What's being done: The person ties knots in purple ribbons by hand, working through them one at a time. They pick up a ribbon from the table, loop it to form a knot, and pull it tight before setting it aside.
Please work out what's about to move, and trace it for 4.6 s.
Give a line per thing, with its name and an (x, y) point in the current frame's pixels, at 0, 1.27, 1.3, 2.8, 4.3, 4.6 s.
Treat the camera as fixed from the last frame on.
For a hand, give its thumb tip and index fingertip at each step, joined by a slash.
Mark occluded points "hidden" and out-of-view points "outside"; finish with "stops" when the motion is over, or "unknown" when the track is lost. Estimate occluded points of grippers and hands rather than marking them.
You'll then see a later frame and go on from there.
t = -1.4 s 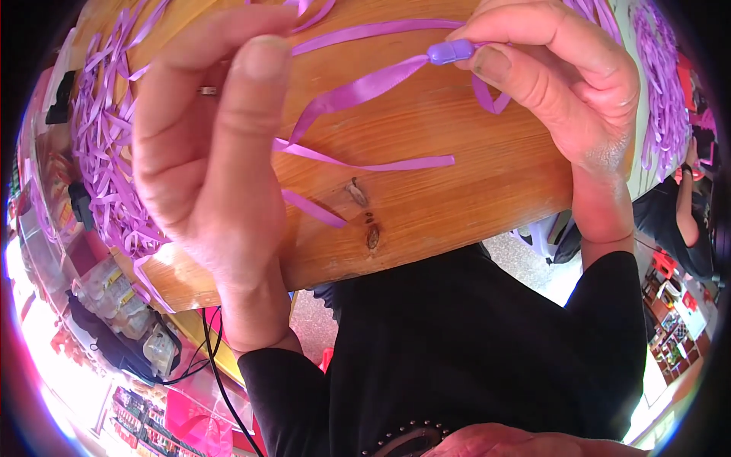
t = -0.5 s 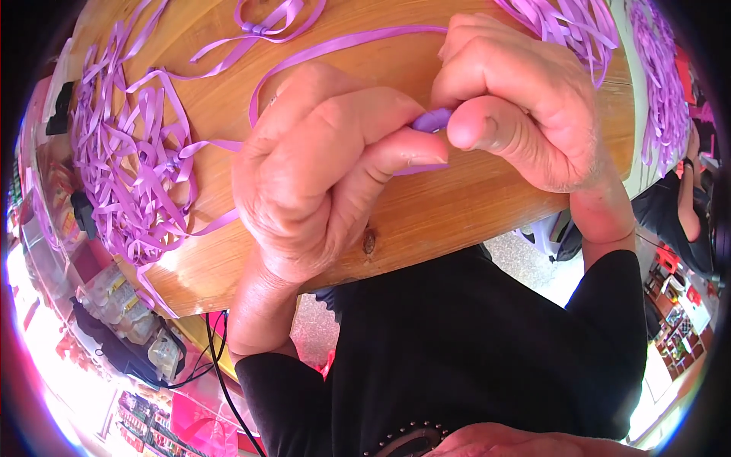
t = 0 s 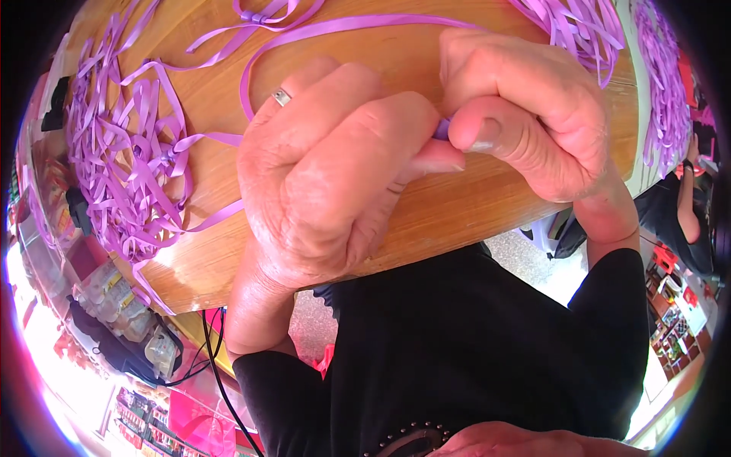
purple ribbon with bead: (442, 129) (405, 70) (398, 72) hidden hidden hidden
purple ribbon with bead: (194, 138) (194, 138) (194, 138) (194, 138) (157, 169) hidden
purple ribbon with bead: (256, 18) (256, 18) (256, 18) (256, 18) (256, 18) (224, 46)
left hand: (441, 151)/(416, 112) (384, 75)/(403, 54) (380, 77)/(397, 63) (211, 20)/(221, 13) (95, 61)/(113, 45) (257, 13)/outside
right hand: (452, 153)/(468, 125) outside/(466, 44) outside/(457, 32) unknown

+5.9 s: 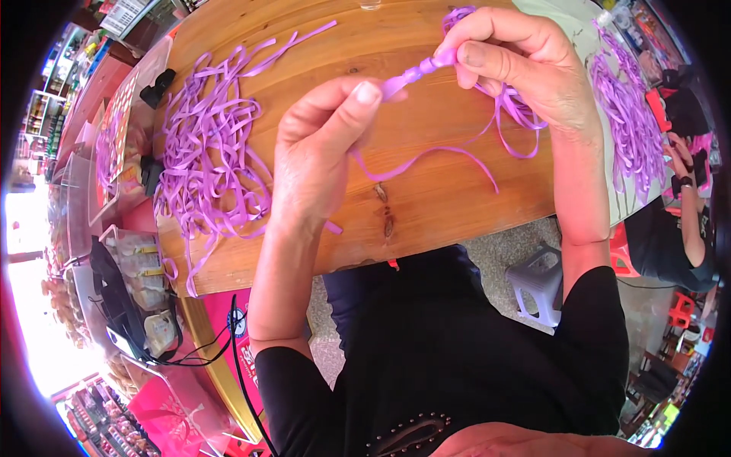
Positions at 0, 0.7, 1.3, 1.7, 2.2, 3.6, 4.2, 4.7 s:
purple ribbon with bead: (420, 70) (403, 99) (404, 149) (371, 119) (342, 207) (318, 181) (324, 177) (371, 195)
left hand: (370, 91)/(389, 90) (365, 122)/(361, 120) (393, 93)/(411, 94) (393, 110)/(393, 106) (383, 102)/(386, 98) (402, 112)/(402, 99) (405, 111)/(406, 105) (407, 118)/(407, 114)
right hand: (465, 52)/(445, 47) (449, 90)/(436, 83) (417, 102)/(413, 88) (419, 102)/(416, 91) (446, 87)/(438, 67) (421, 110)/(402, 91) (420, 118)/(406, 95) (438, 94)/(426, 79)

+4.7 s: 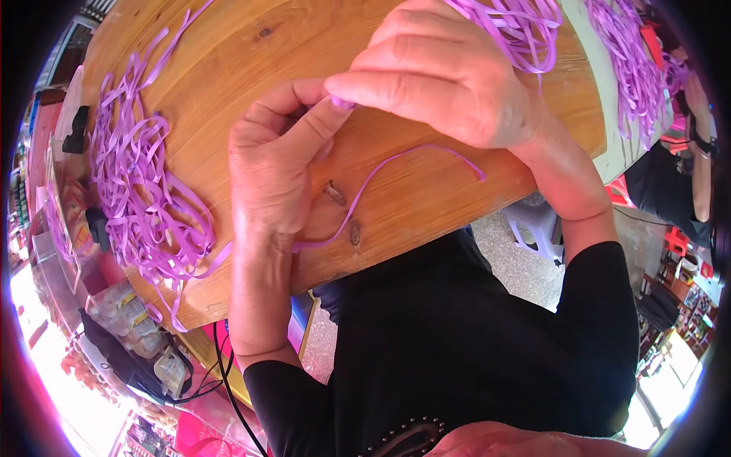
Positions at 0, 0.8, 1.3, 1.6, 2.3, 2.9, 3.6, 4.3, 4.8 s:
left hand: (349, 92)/(349, 84) (354, 94)/(348, 78) (336, 92)/(345, 73) (341, 91)/(347, 71) (349, 96)/(352, 76) (352, 99)/(355, 89) (347, 103)/(343, 97) (295, 86)/(300, 86) (313, 88)/(315, 87)
right hand: (393, 48)/(364, 31) (389, 92)/(385, 80) (395, 66)/(374, 40) (395, 78)/(376, 57) (413, 61)/(402, 52) (398, 111)/(350, 35) (406, 79)/(400, 54) (412, 61)/(397, 19) (369, 90)/(356, 54)

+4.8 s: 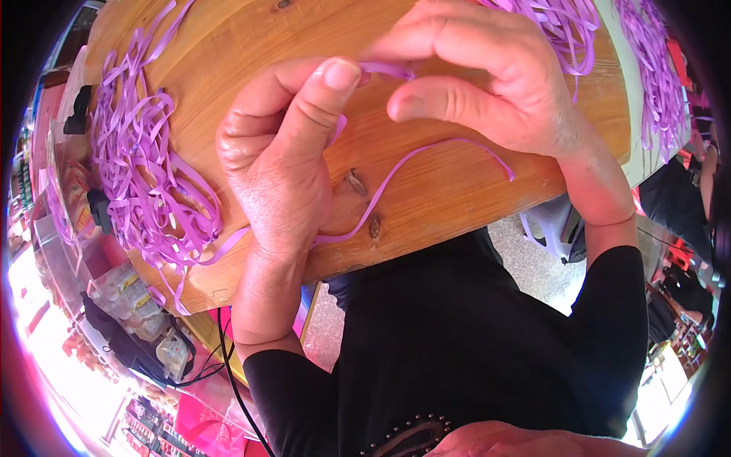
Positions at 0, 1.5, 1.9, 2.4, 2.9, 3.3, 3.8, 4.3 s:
purple ribbon with bead: (331, 239) (282, 66) (402, 42) (359, 47) outside (228, 91) (284, 64) (283, 58)
left hand: (337, 66)/(339, 65) (80, 141)/(77, 138) (343, 41)/(357, 49) (267, 59)/(253, 19) (344, 27)/(344, 25) (394, 44)/(387, 20) (359, 37)/(350, 21) (349, 34)/(342, 22)
right hand: (406, 74)/(392, 31) (429, 19)/(404, 33) (430, 29)/(402, 28) (426, 15)/outside (495, 6)/outside (438, 31)/outside outside (445, 58)/(417, 46)

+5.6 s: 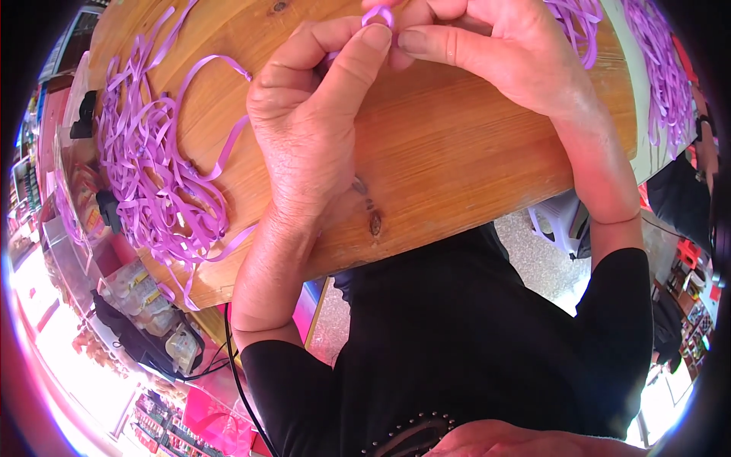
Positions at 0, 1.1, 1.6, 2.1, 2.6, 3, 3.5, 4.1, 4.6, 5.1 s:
purple ribbon with bead: (238, 131) (235, 143) (242, 151) (241, 153) (241, 156) (241, 150) (244, 150) (245, 147) (242, 148) (239, 146)
left hand: (372, 35)/(378, 21) (360, 47)/(366, 39) (358, 51)/(377, 27) (341, 53)/(367, 33) (368, 52)/(388, 30) (351, 36)/(366, 13) (354, 50)/(373, 31) (369, 58)/(390, 30) (365, 51)/(381, 28) (359, 45)/(380, 33)
right hand: (416, 36)/(399, 13) (413, 53)/(414, 21) (429, 31)/(410, 36) (403, 20)/(391, 32) (414, 27)/(405, 38) (424, 21)/outside (445, 39)/(429, 21) (445, 38)/(431, 13) (461, 35)/(465, 19) (480, 15)/(477, 2)

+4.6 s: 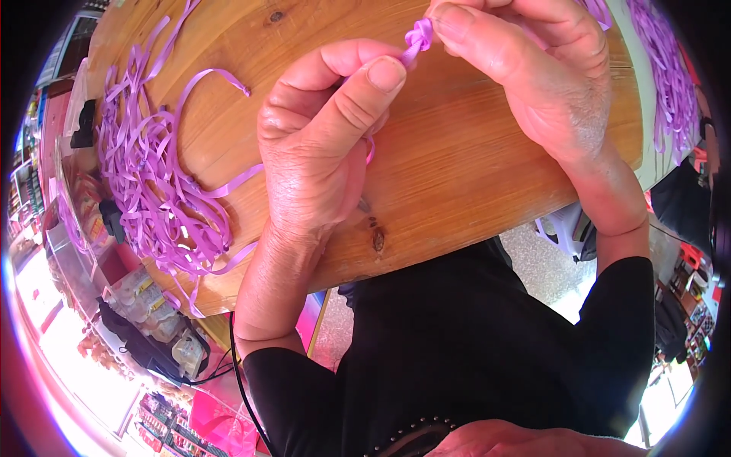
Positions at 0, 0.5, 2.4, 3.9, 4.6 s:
purple ribbon with bead: (249, 174) (246, 171) (229, 94) (279, 90) (283, 121)
left hand: (378, 67)/(395, 42) (371, 60)/(393, 47) (235, 116)/(229, 96) (158, 203)/(147, 192) (133, 274)/(129, 266)
right hand: (483, 58)/(489, 42) (505, 38)/(504, 25) unknown

